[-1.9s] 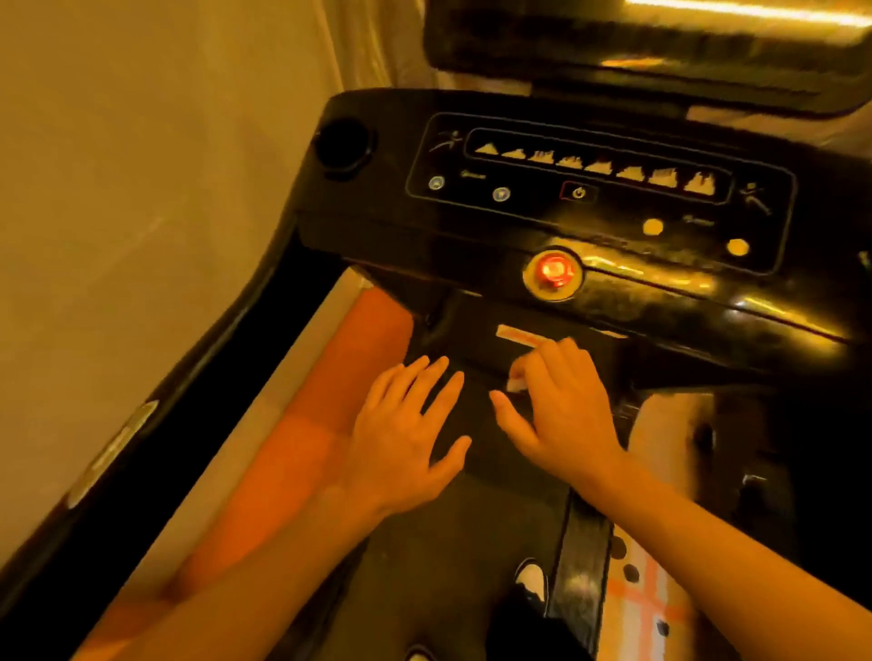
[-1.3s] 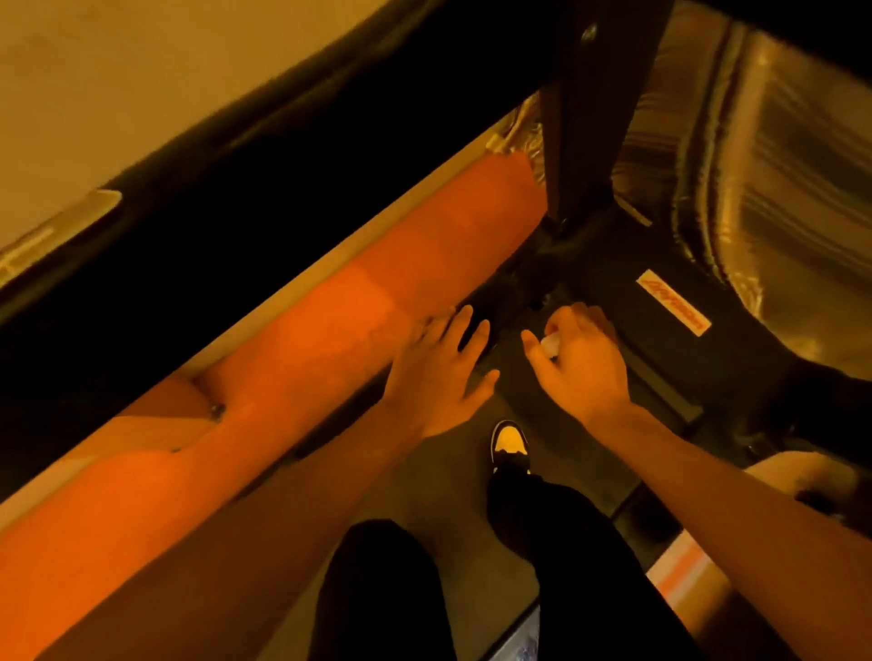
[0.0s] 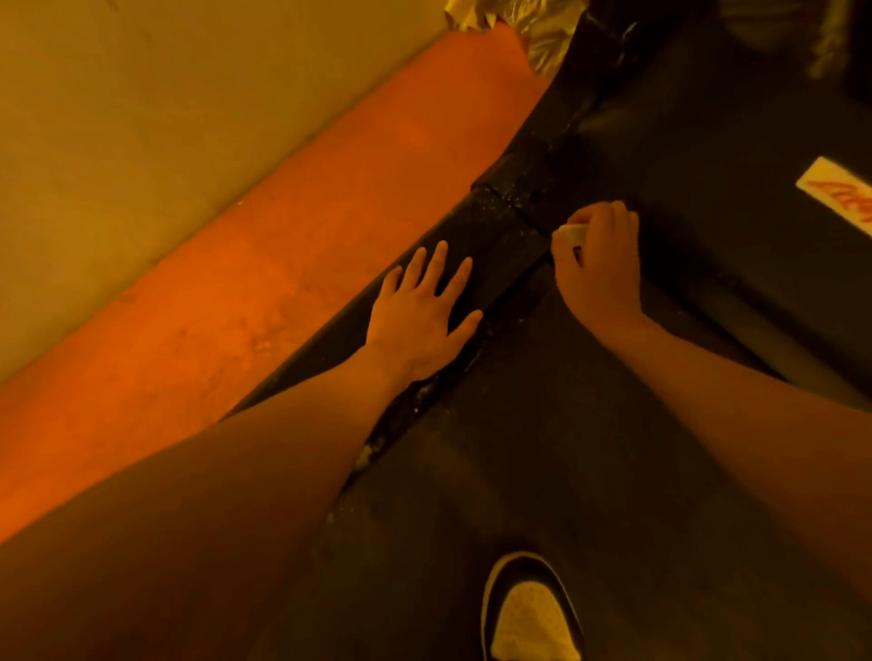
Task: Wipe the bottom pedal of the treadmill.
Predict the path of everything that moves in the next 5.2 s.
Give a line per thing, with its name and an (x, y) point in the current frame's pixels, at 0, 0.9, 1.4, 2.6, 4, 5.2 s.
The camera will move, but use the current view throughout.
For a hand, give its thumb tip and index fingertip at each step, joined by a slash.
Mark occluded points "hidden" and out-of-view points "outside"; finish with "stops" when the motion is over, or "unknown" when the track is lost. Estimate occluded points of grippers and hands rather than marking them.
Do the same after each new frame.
crumpled white wipe: (574, 234) (598, 113) (644, 100) (565, 106) (512, 191) (488, 154)
right hand: (560, 231)/(574, 230) (568, 166)/(589, 127) (592, 136)/(631, 111) (539, 160)/(567, 121) (494, 254)/(507, 204) (473, 182)/(485, 174)

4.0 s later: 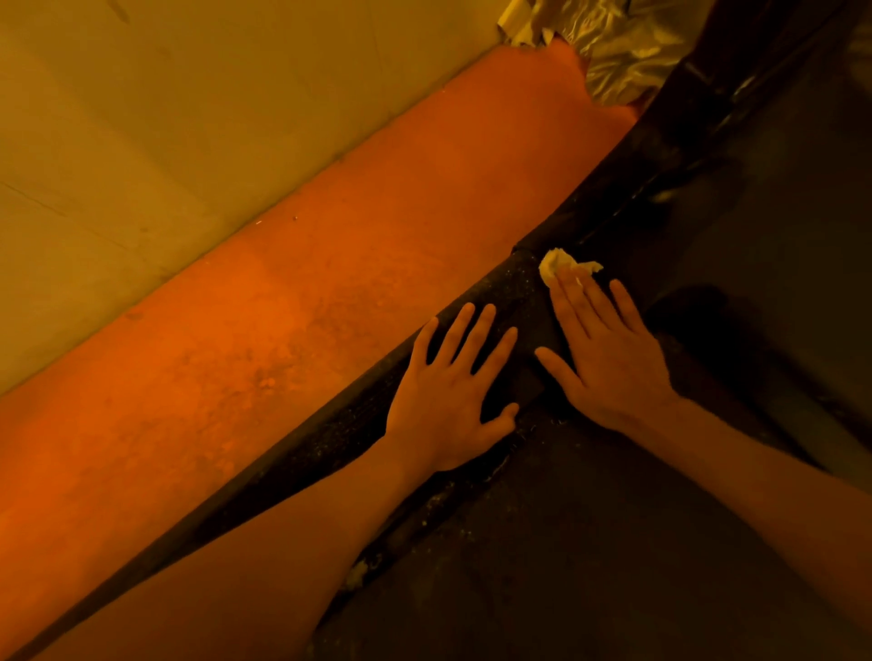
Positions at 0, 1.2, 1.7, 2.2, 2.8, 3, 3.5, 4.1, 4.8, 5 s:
crumpled white wipe: (564, 268) (539, 218) (580, 187) (594, 253) (587, 291) (574, 303) (535, 257) (484, 270) (491, 260) (459, 293)
left hand: (514, 400)/(506, 325) (514, 400)/(506, 326) (514, 401)/(507, 326) (515, 399)/(507, 325) (515, 397)/(507, 324) (513, 398)/(505, 326) (434, 448)/(425, 377) stops
right hand: (536, 345)/(556, 280) (518, 258)/(531, 235) (545, 242)/(578, 199) (546, 336)/(585, 265) (548, 365)/(572, 304) (545, 378)/(562, 314) (512, 325)/(526, 267) (453, 307)/(473, 287) (465, 309)/(490, 271) (430, 351)/(455, 308)

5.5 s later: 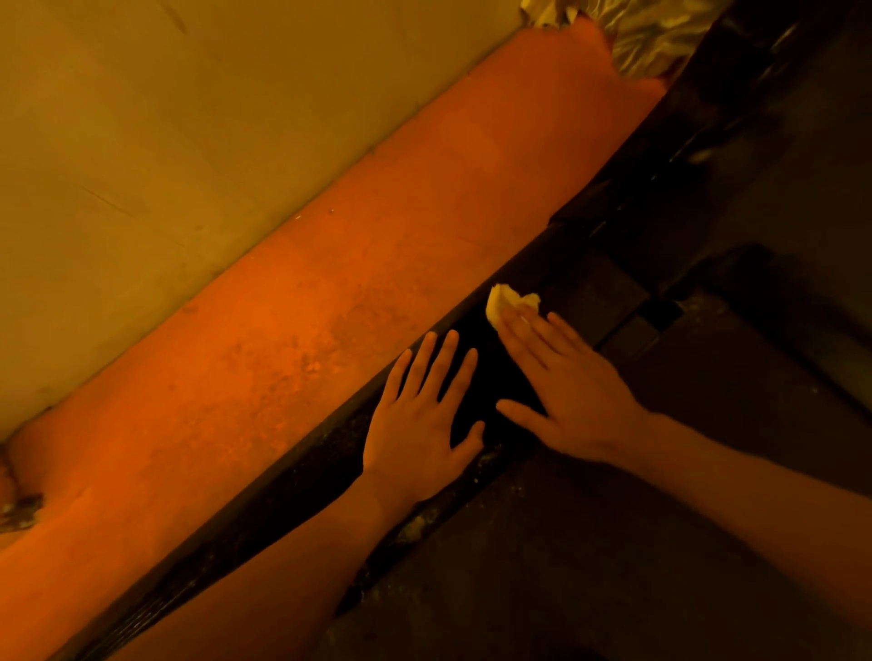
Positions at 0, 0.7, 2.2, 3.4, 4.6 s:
crumpled white wipe: (508, 304) (590, 241) (554, 343) (530, 335) (518, 273)
right hand: (497, 393)/(501, 318) (561, 303)/(582, 247) (538, 437)/(547, 354) (513, 423)/(521, 348) (497, 347)/(508, 281)

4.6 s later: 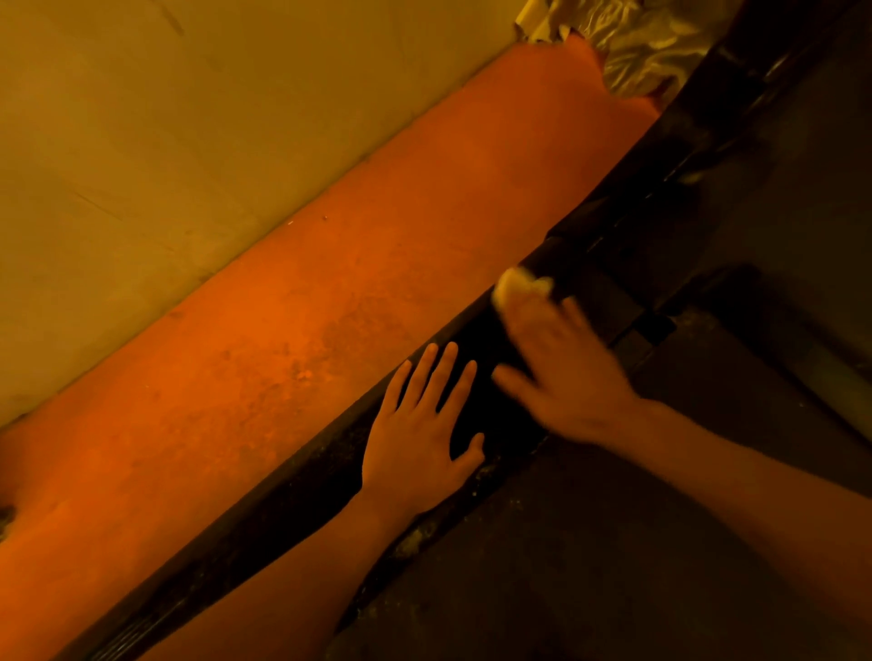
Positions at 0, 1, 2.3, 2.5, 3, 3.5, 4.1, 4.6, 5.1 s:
crumpled white wipe: (519, 288) (516, 260) (573, 266) (523, 328) (510, 388) (535, 365) (588, 311) (579, 303) (549, 347)
right hand: (499, 361)/(508, 295) (499, 310)/(499, 273) (555, 338)/(567, 276) (507, 416)/(515, 338) (510, 478)/(507, 398) (532, 447)/(533, 372) (580, 380)/(583, 319) (569, 369)/(572, 313) (528, 413)/(538, 347)

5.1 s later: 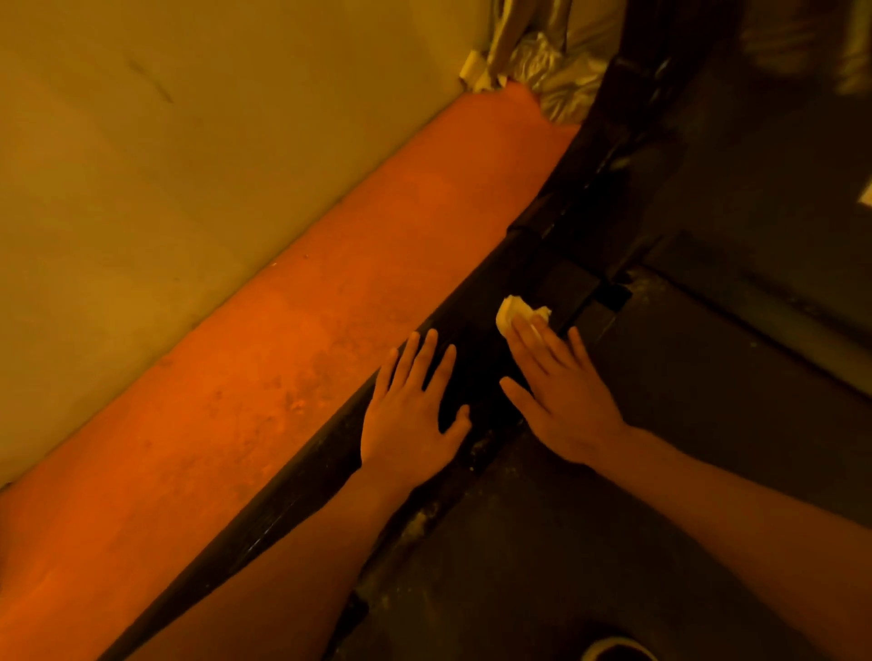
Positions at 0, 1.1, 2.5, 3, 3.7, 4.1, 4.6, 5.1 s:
crumpled white wipe: (519, 316) (400, 459) (505, 307) (405, 388) (446, 284) (348, 382) (338, 394) (374, 354)
left hand: (467, 399)/(448, 345) (378, 512)/(358, 448) (375, 510)/(351, 444) stops
right hand: (508, 374)/(511, 322) (429, 541)/(407, 462) (497, 372)/(504, 311) (417, 472)/(408, 397) (422, 329)/(442, 299) (332, 442)/(347, 395) (321, 476)/(337, 410) (352, 420)/(370, 370)

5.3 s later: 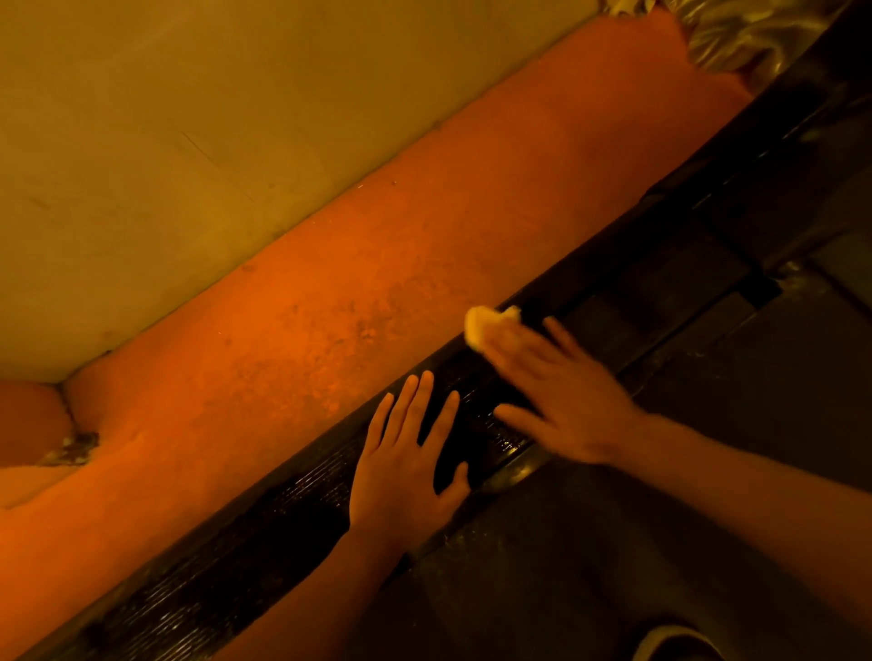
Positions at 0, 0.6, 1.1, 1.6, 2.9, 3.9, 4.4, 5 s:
crumpled white wipe: (488, 326) (557, 342) (488, 437) (515, 406) (488, 442) (496, 397) (414, 385) (406, 371)
left hand: (457, 455)/(444, 390) (461, 453)/(444, 387) (459, 453)/(446, 388) (465, 450)/(446, 386) (465, 450)/(446, 386) (360, 515)/(342, 448) stops
right hand: (497, 399)/(487, 334) (551, 420)/(552, 348) (500, 528)/(490, 447) (500, 506)/(508, 418) (479, 536)/(479, 452) (488, 483)/(496, 402) (422, 461)/(415, 383) (392, 425)/(402, 372)

